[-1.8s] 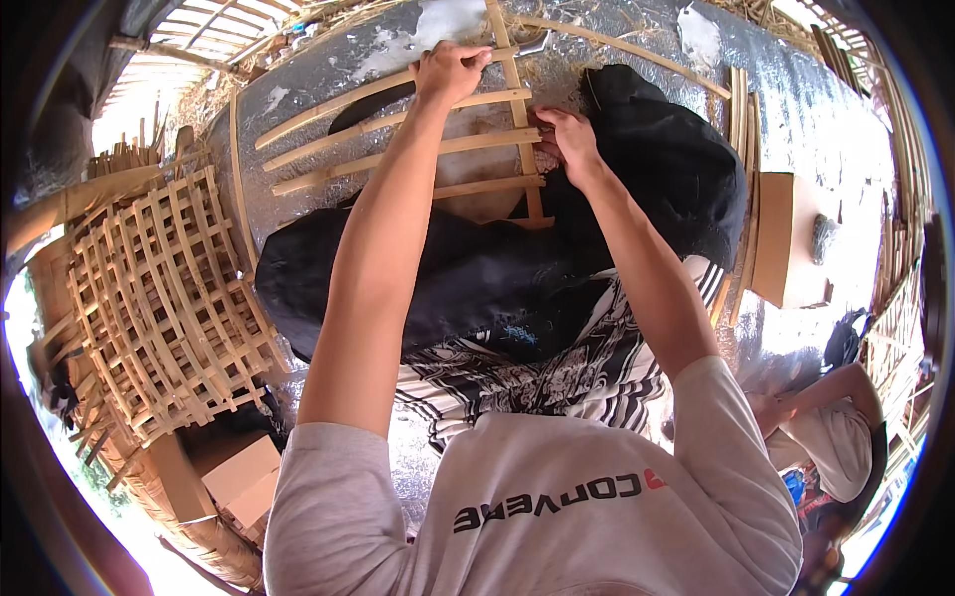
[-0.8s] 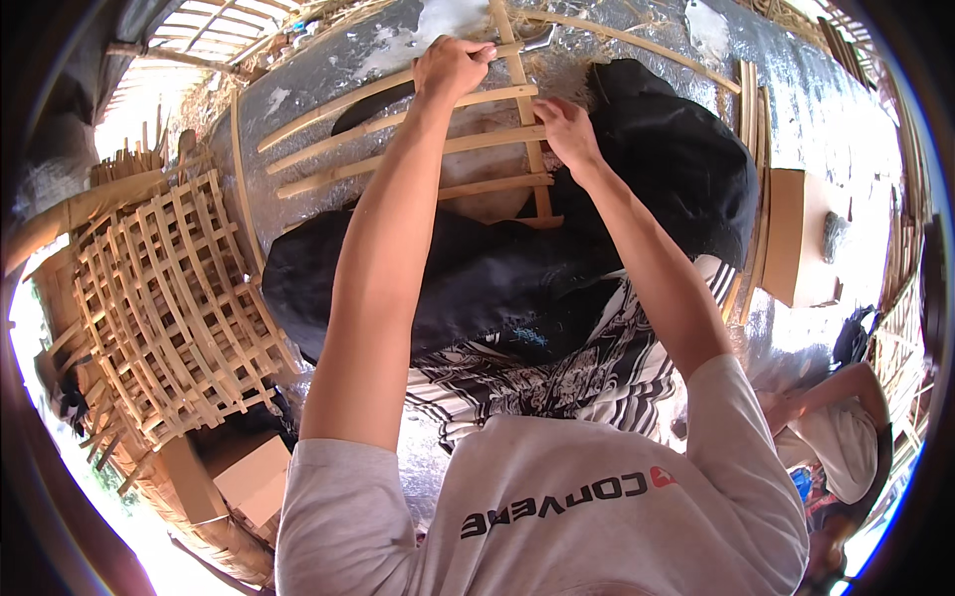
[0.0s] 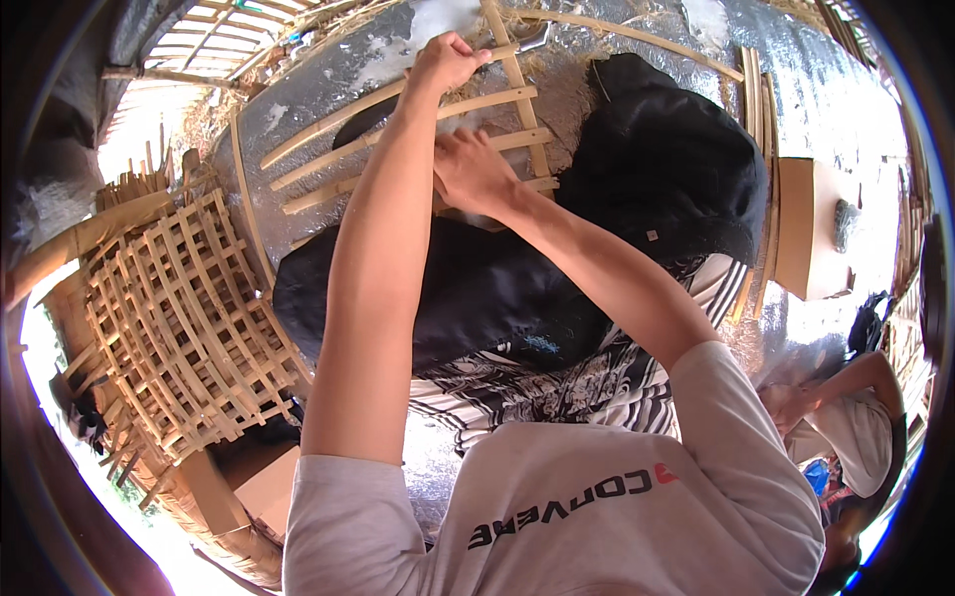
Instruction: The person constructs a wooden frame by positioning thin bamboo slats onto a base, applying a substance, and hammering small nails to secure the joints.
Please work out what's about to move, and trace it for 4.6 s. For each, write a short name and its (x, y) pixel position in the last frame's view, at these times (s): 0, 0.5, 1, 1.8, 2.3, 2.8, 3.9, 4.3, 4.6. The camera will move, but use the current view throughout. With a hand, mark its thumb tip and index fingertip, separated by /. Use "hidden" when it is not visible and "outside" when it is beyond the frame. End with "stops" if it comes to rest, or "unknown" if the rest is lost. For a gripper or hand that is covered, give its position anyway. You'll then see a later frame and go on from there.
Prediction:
bamboo slat frame: (445, 119) (448, 116) (451, 110) (453, 113) (449, 118) (449, 132) (469, 148) (467, 146) (451, 147)
left hand: (492, 55)/(462, 58) (494, 56)/(464, 59) (491, 59)/(461, 63) (490, 60)/(465, 64) (489, 58)/(480, 48) (494, 56)/(486, 54) (498, 52)/(494, 48) (494, 52)/(492, 51) (483, 51)/(477, 47)
right hand: (445, 174)/(430, 153) (431, 166)/(418, 149) (435, 162)/(416, 136) (436, 165)/(423, 142) (465, 140)/(466, 125) (520, 97)/(530, 83) (568, 115)/(576, 110) (868, 194)/(876, 194) (867, 238)/(864, 235)

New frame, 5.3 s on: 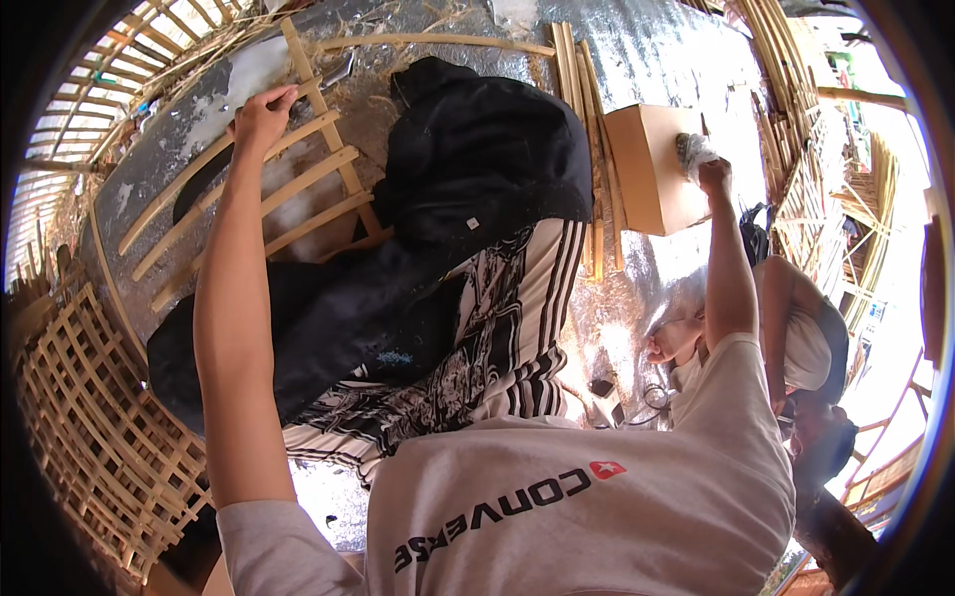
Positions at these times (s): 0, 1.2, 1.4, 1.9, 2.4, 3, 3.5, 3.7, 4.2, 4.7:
bamboo slat frame: (278, 194) (301, 188) (310, 185) (309, 188) (260, 219) stops
small metal nail: hidden hidden (409, 67) (369, 73) (326, 74) (341, 78) (345, 78) (345, 79) (338, 73) (331, 67)
left hand: (295, 91)/(288, 87) (309, 89)/(310, 83) (312, 86)/(316, 82) (309, 88)/(317, 81) (309, 84)/(319, 77) (320, 88)/(331, 72) (325, 92)/(335, 74) (327, 91)/(335, 72) (321, 85)/(324, 79) (316, 82)/(324, 76)
right hand: (699, 164)/(700, 164) (493, 73)/(477, 70) (434, 59)/(417, 55) (379, 54)/(374, 55) (333, 66)/(332, 47) (355, 75)/(351, 71) (357, 76)/(358, 68) (358, 74)/(361, 68) (383, 66)/(389, 51) (339, 61)/(339, 54)

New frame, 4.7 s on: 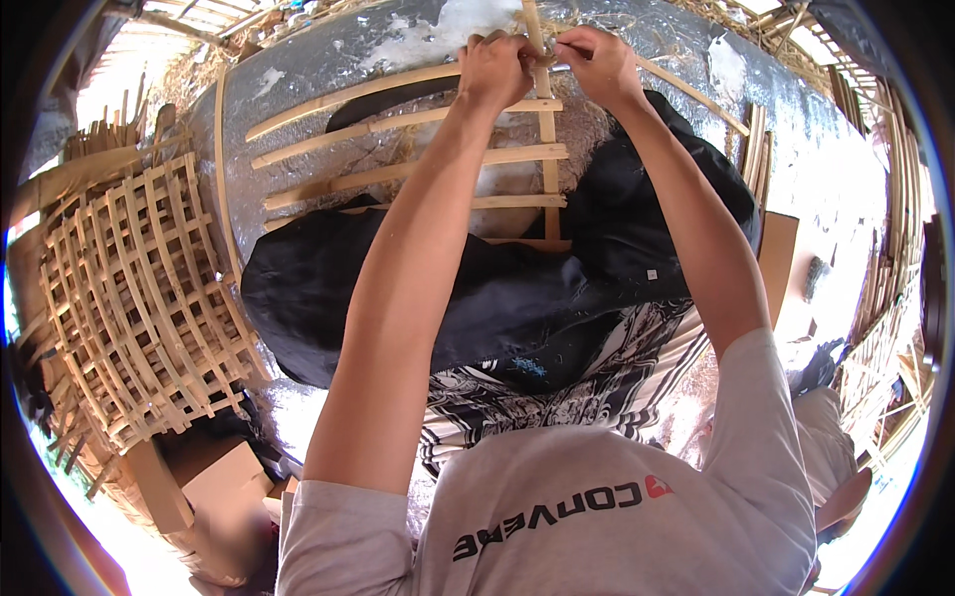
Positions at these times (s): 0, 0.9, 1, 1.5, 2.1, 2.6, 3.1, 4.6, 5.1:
left hand: (527, 57)/(535, 55) (527, 55)/(541, 58) (526, 56)/(541, 58) (549, 64)/(541, 53) (532, 68)/(536, 52) (533, 69)/(539, 52) (529, 71)/(537, 54) (536, 54)/(527, 53) (535, 51)/(529, 50)
right hand: (561, 49)/(561, 42) (555, 49)/(555, 45) (555, 49)/(553, 47) (552, 56)/(550, 49) (564, 43)/(564, 41) (554, 47)/(556, 47) (562, 56)/(557, 47) (737, 118)/(744, 109) (654, 351)/(659, 347)

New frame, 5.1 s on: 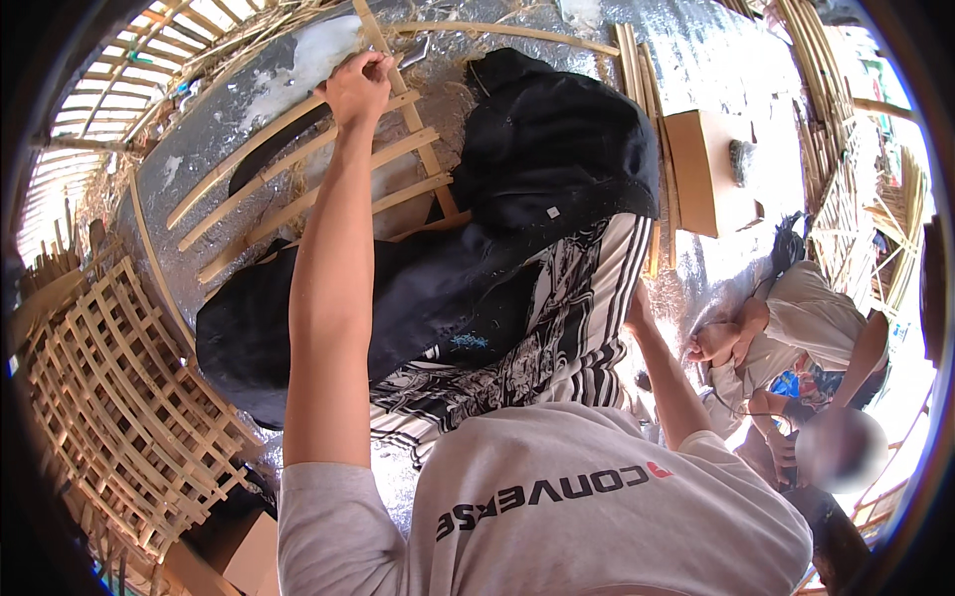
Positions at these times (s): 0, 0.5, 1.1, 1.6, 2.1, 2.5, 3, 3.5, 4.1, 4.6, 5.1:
bamboo slat frame: (310, 191) (336, 177) (337, 182) (340, 183) (338, 184) (338, 183) (320, 189) (307, 200) (313, 197) (318, 195) (324, 191)
wooden-handled hammer: hidden hidden (592, 85) (436, 30) (435, 58) (440, 55) (478, 66) (459, 69) (415, 20) (428, 22) (408, 44)
right hand: (608, 291)/(612, 286) (640, 259)/(627, 266) (594, 141)/(586, 150) (459, 76)/(459, 49) (465, 87)/(465, 68) (471, 89)/(472, 67) (495, 105)/(500, 94) (484, 103)/(484, 84) (454, 70)/(442, 23) (460, 83)/(449, 34) (459, 80)/(437, 40)

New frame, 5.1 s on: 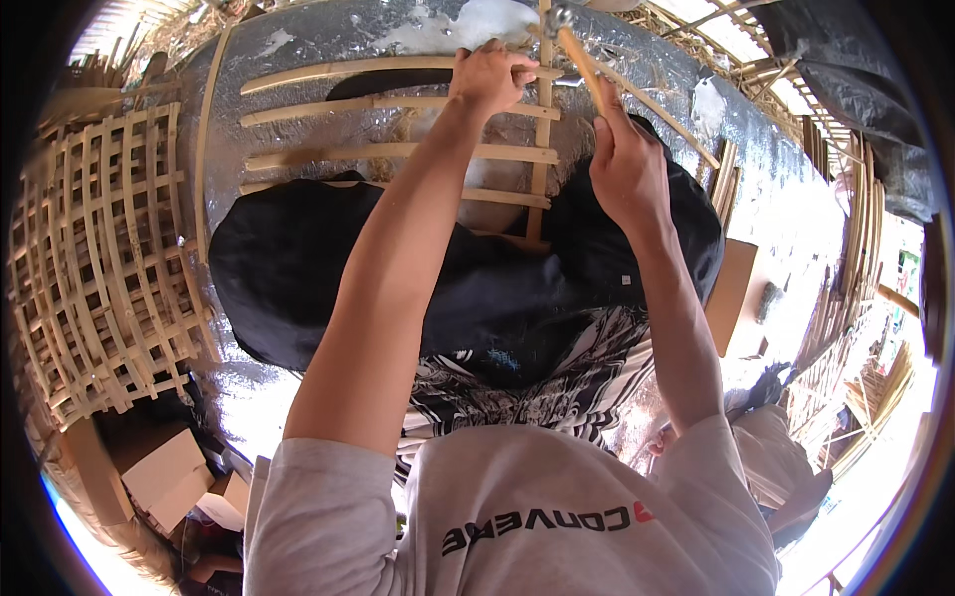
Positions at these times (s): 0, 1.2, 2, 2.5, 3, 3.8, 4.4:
wooden-handled hammer: (583, 69) (588, 79) (611, 90) (667, 70) (682, 77) (595, 106) (658, 83)
right hand: (607, 126)/(609, 82) (612, 134)/(603, 85) (624, 125)/(630, 96) (658, 120)/(671, 91) (643, 128)/(666, 97) (608, 147)/(629, 109) (621, 135)/(649, 108)

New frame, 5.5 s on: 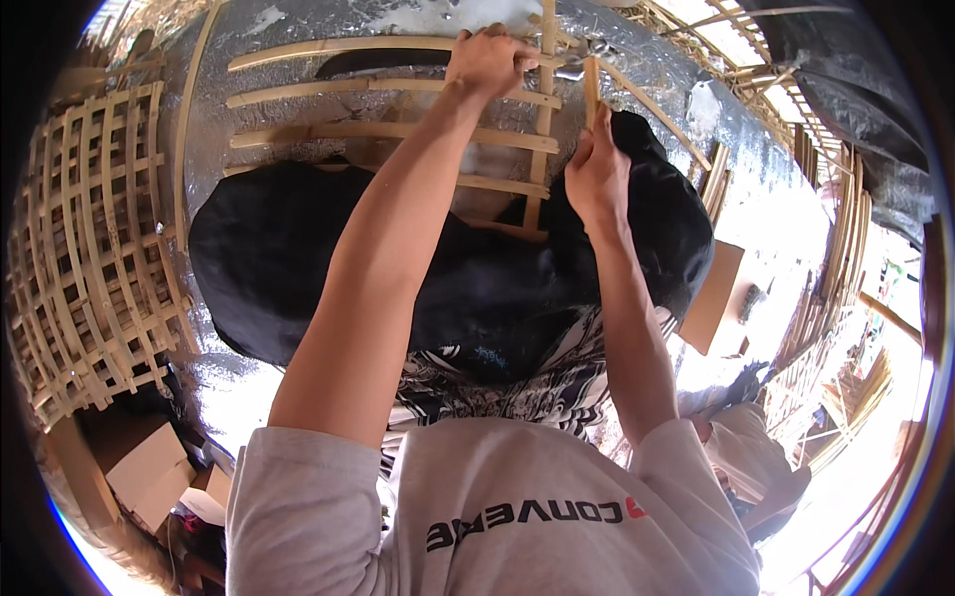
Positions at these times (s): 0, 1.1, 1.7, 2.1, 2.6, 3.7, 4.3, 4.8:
bamboo slat frame: (406, 131) (401, 138) (401, 132) (394, 130) (397, 141) (394, 145) (383, 131) (407, 97)
wooden-handled hammer: (592, 92) (587, 90) (635, 82) (573, 88) (588, 89) (573, 93) (711, 237) (669, 292)
left hand: (529, 65)/(533, 55) (525, 61)/(531, 52) (520, 63)/(528, 51) (521, 61)/(526, 51) (520, 66)/(524, 53) (523, 76)/(519, 57) (509, 73)/(498, 46) (457, 141)/(459, 115)
right hand: (600, 138)/(616, 100) (591, 137)/(608, 98) (609, 140)/(644, 102) (585, 146)/(599, 101) (598, 126)/(609, 86) (592, 135)/(604, 96) (696, 263)/(689, 258) (652, 304)/(664, 302)

